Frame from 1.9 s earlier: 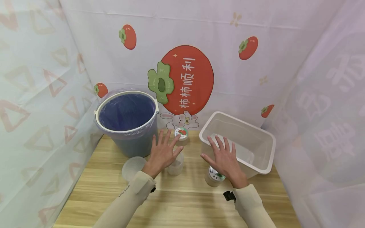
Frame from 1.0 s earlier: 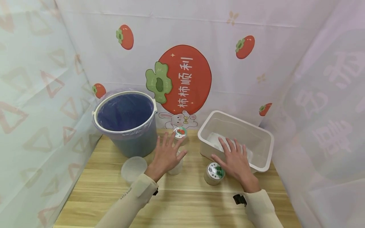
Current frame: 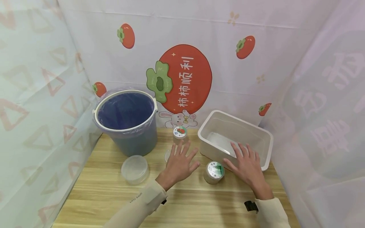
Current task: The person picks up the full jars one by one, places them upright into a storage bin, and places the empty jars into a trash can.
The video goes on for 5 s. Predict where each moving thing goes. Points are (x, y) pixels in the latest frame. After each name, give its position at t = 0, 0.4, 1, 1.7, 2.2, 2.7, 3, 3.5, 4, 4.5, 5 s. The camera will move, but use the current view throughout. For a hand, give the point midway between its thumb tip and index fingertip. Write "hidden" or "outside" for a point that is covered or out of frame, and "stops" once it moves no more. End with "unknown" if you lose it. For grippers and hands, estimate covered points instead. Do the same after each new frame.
jar with green-tree white lid: (214, 173) (214, 173) (214, 173) (214, 173) (214, 173) (218, 170) (218, 170) (218, 170) (217, 171) (218, 168) (221, 160)
left hand: (199, 157) (204, 161) (217, 168) (224, 171) (227, 174) (225, 175) (224, 175) (224, 176) (222, 176) (223, 172) (227, 164)
right hand: (229, 153) (234, 154) (239, 156) (241, 158) stops

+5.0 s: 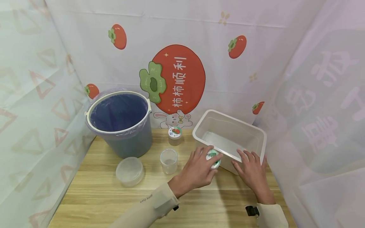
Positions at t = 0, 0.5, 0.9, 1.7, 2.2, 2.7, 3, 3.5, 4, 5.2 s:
jar with green-tree white lid: (213, 160) (216, 146) (220, 138) (224, 131) (223, 131) (219, 133) (218, 134) (221, 137) hidden (214, 141)
left hand: (221, 163) (224, 150) (228, 141) (232, 133) (230, 132) (226, 135) (224, 137) (225, 140) (223, 142) (219, 136)

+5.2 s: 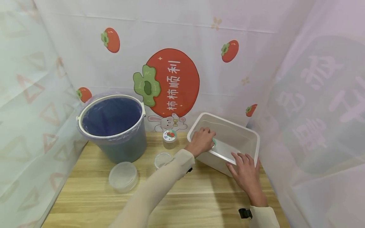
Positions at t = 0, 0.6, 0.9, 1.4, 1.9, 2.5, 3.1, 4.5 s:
left hand: (214, 138) (211, 138) (208, 139) (199, 141) (189, 143) (176, 145) (157, 137) (99, 125)
right hand: (231, 160) (231, 160) (231, 160) (231, 160) (231, 160) (228, 160) (212, 151) (173, 152)

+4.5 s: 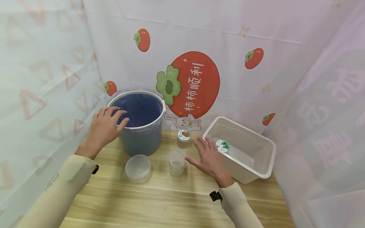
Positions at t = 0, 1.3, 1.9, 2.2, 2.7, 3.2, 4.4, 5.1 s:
small clear plastic jar: (177, 163) (177, 163) (171, 161) (171, 161) (171, 158) (171, 150) (154, 123) (142, 109)
left hand: (125, 117) (112, 118) stops
right hand: (189, 150) (168, 162) (169, 160) (169, 160) (170, 154) (168, 146) (150, 115) (136, 100)

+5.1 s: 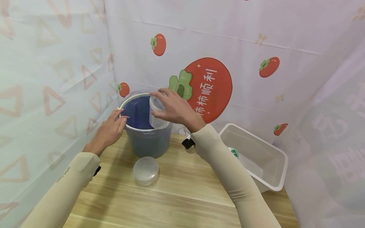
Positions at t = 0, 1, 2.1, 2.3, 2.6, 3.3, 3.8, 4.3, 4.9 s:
small clear plastic jar: (159, 112) (151, 118) (153, 128) hidden hidden hidden hidden hidden hidden
right hand: (151, 102) (145, 113) (159, 108) (164, 106) (172, 105) (185, 109) (185, 119) (186, 127) (187, 138)

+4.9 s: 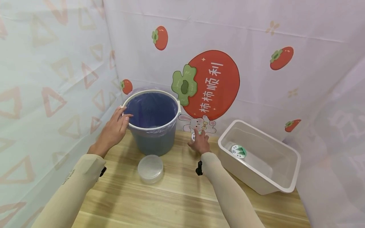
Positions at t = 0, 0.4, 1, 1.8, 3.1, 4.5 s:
jar with red-patterned white lid: (196, 139) (197, 139) (197, 130) (199, 112) (174, 91) (148, 126)
right hand: (192, 136) (194, 136) (194, 129) (193, 109) (167, 87) (148, 112)

